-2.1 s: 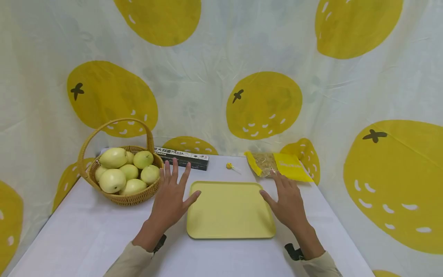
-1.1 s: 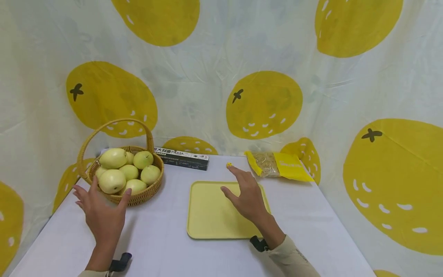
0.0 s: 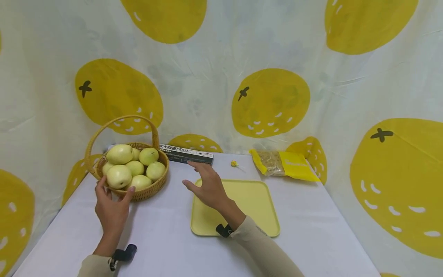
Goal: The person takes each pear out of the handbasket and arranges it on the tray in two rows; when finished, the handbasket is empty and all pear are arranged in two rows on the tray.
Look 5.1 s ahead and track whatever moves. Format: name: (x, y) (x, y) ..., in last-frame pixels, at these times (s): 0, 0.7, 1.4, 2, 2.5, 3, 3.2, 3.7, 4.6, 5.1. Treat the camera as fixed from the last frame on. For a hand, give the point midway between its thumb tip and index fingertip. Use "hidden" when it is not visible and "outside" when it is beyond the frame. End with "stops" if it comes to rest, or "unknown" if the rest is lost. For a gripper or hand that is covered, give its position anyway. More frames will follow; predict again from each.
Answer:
pale yellow pear: (119, 177) (119, 177) (119, 177) (119, 177) (120, 176) (127, 171) (132, 169) (149, 165) (184, 166) (196, 172)
right hand: (189, 173) (160, 168) (137, 168) (120, 172) (120, 173) (129, 168) (135, 165) (151, 162) (188, 163) (201, 169)

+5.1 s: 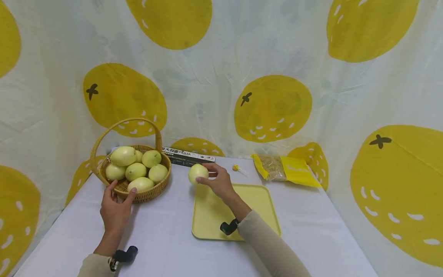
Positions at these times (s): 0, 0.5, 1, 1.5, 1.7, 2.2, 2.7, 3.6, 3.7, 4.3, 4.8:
pale yellow pear: (198, 175) (207, 180) (207, 186) stops
right hand: (203, 173) (212, 176) (211, 184) (209, 183) (208, 184) (210, 184) (210, 177) (182, 168) (179, 167) (165, 159) (157, 158)

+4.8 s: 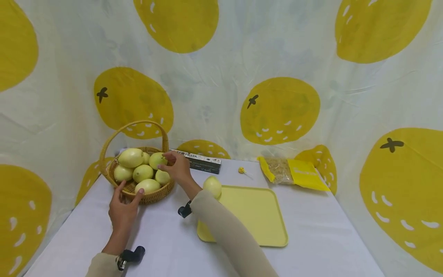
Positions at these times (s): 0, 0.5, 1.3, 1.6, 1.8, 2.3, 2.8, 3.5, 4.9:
pale yellow pear: (158, 161) (158, 161) (158, 161) (157, 161) (159, 158) (158, 158) (174, 166) (199, 173) (233, 187)
right hand: (164, 160) (164, 159) (164, 159) (165, 159) (166, 157) (170, 150) (181, 152) (206, 159) (241, 172)

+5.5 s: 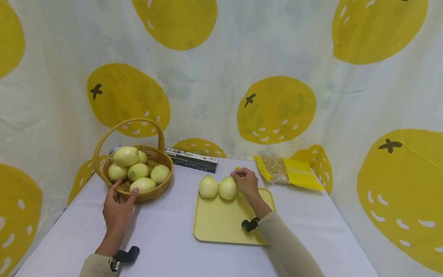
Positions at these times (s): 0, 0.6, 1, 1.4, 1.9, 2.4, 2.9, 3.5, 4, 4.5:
right hand: (236, 174) (235, 184) (232, 184) (234, 184) (234, 186) (234, 185) (236, 179) (208, 169) (182, 167) (165, 166)

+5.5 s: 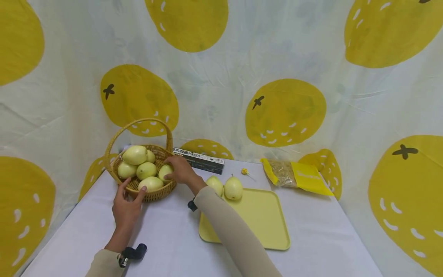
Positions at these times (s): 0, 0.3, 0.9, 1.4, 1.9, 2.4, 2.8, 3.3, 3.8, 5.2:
pale yellow pear: (165, 173) (166, 174) (167, 171) (167, 167) (170, 165) (178, 162) (192, 161) (211, 162) (227, 164) (253, 186)
right hand: (167, 171) (167, 172) (167, 168) (168, 163) (171, 161) (182, 158) (196, 157) (216, 159) (233, 161) (259, 182)

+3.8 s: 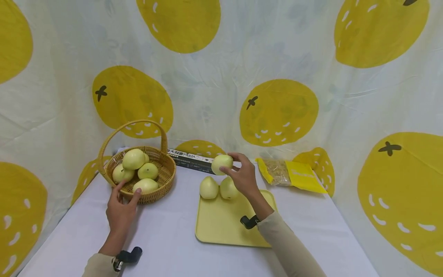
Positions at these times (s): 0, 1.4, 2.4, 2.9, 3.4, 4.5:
pale yellow pear: (222, 165) (248, 185) (249, 193) (246, 192) (245, 192) hidden
right hand: (228, 161) (254, 181) (258, 195) (258, 196) (256, 197) (224, 172)

